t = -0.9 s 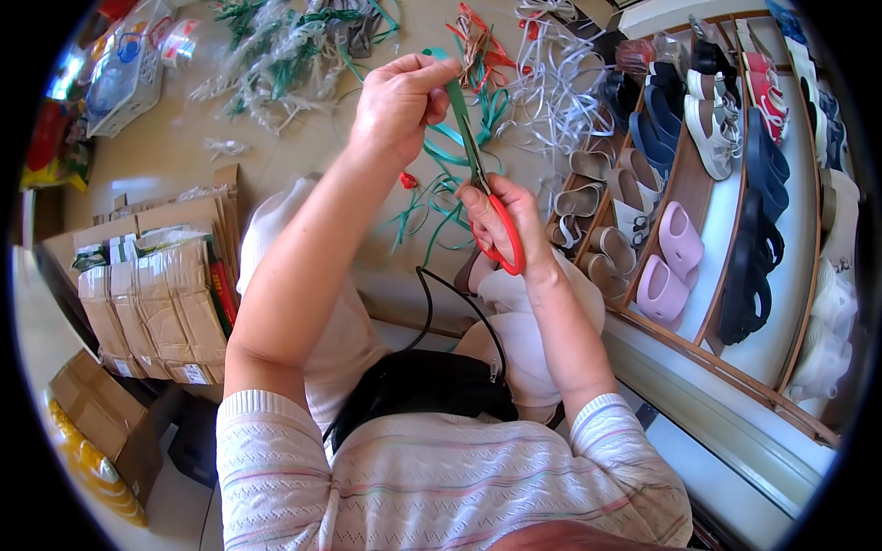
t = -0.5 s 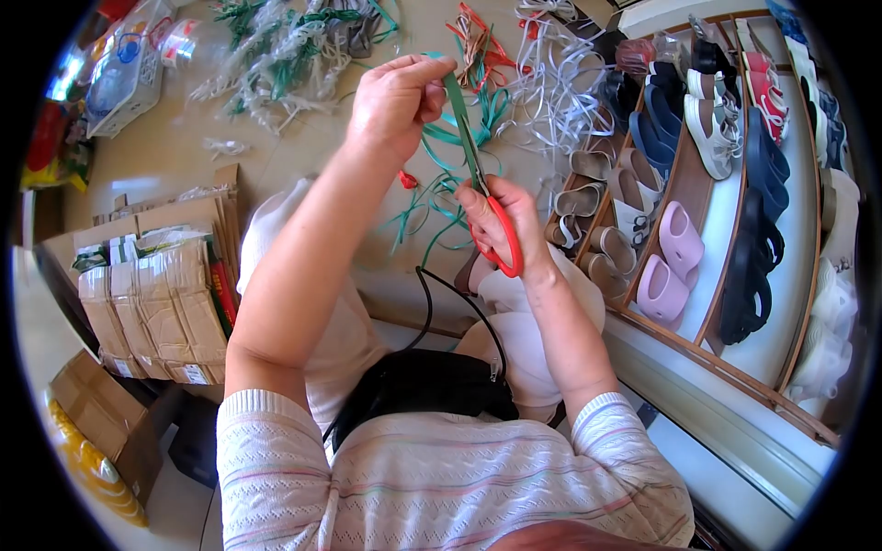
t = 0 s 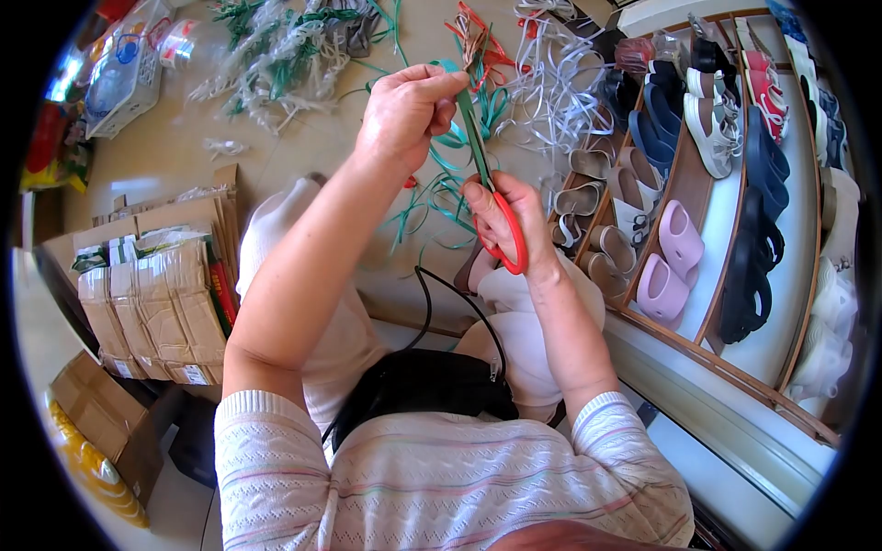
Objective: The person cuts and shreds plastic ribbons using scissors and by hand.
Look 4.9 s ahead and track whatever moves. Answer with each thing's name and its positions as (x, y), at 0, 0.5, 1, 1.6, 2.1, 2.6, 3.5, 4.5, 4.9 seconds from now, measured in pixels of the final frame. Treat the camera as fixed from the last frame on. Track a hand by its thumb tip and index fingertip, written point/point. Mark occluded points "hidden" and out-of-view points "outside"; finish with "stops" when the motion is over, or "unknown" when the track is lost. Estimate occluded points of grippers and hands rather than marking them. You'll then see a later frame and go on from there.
left hand: (460, 73)/(450, 83) (464, 79)/(458, 89) (462, 77)/(451, 83) (449, 57)/(443, 68) (451, 57)/(442, 67) (462, 67)/(450, 77) (468, 72)/(456, 84) (465, 70)/(453, 79) (473, 82)/(461, 91)

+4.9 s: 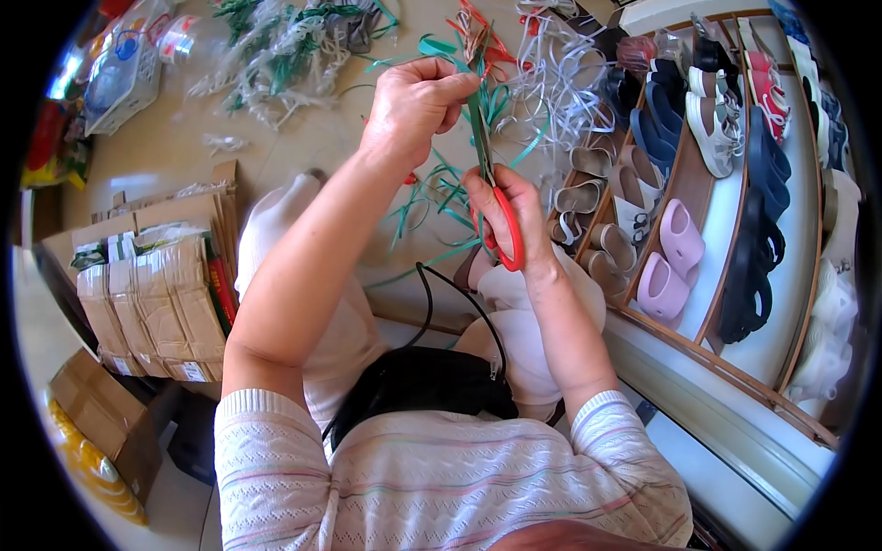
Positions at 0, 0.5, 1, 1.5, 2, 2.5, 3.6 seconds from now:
long green plastic ribbon: (473, 99) (468, 98) (465, 96) (458, 88) (455, 87) (462, 90) (454, 82)
left hand: (476, 77)/(463, 86) (472, 73)/(457, 84) (471, 75)/(459, 83) (462, 63)/(452, 76) (461, 58)/(455, 72) (472, 69)/(461, 81) (460, 56)/(458, 74)
right hand: (470, 182)/(466, 188) (466, 184)/(464, 192) (466, 186)/(465, 194) (461, 191)/(462, 195) (458, 192)/(466, 207) (468, 188)/(464, 195) (458, 192)/(456, 201)

